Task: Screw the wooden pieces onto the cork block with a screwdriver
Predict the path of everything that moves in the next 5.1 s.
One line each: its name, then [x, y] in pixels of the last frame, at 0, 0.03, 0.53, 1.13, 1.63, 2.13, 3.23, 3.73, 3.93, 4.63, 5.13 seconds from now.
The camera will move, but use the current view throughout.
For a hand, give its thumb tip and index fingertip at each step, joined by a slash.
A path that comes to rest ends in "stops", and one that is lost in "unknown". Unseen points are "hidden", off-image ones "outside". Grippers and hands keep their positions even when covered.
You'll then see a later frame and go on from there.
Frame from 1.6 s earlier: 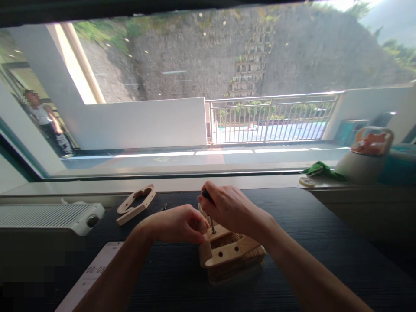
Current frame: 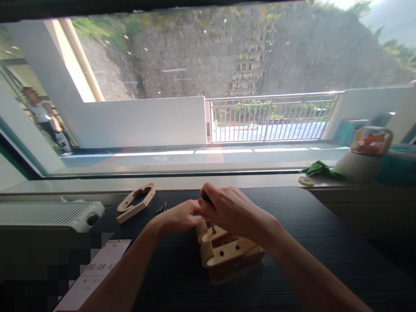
left hand: [204, 220]/[208, 225] [204, 220]/[208, 225] [207, 213]/[209, 226] [205, 234]/[213, 227] [204, 237]/[213, 229] [206, 235]/[214, 234] [210, 235]/[216, 238] stops

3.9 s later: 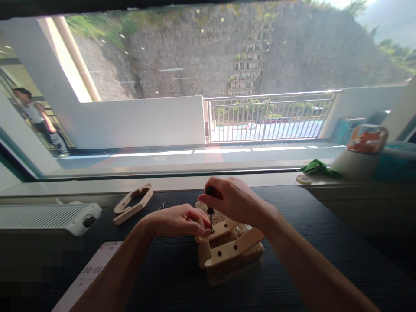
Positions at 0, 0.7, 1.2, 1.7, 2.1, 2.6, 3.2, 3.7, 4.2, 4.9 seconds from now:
right hand: [201, 199]/[210, 198] [202, 199]/[207, 197] [203, 196]/[210, 196] [199, 201]/[207, 200] [205, 199]/[196, 194] [201, 201]/[201, 200] [199, 198]/[203, 195] [200, 197]/[205, 193] [205, 197]/[195, 195] [209, 195]/[195, 193]

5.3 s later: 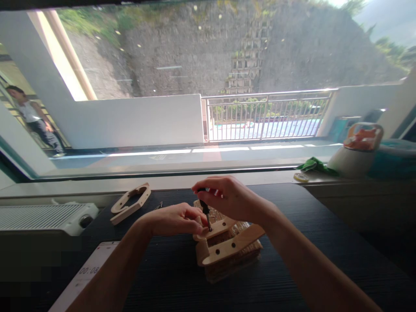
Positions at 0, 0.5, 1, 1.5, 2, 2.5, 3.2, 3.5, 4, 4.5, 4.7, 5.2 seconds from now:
right hand: [202, 194]/[192, 192] [203, 193]/[193, 190] [200, 196]/[192, 198] [200, 191]/[194, 191] [200, 194]/[201, 193] [199, 194]/[199, 194] [200, 193]/[200, 194] [198, 194]/[200, 194] [198, 198]/[199, 197] [201, 197]/[193, 194] [200, 196]/[196, 196] [202, 193]/[199, 197]

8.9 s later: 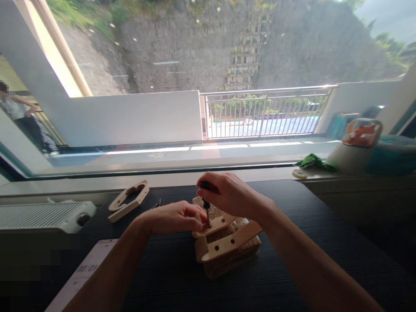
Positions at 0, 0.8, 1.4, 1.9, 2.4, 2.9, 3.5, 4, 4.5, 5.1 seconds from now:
left hand: [203, 228]/[209, 234] [202, 229]/[211, 230] [204, 228]/[211, 232] [203, 229]/[210, 233] [203, 227]/[210, 233] [204, 226]/[212, 231] [204, 228]/[208, 233] [201, 240]/[209, 232] [209, 236]/[208, 226] [207, 244]/[206, 239]

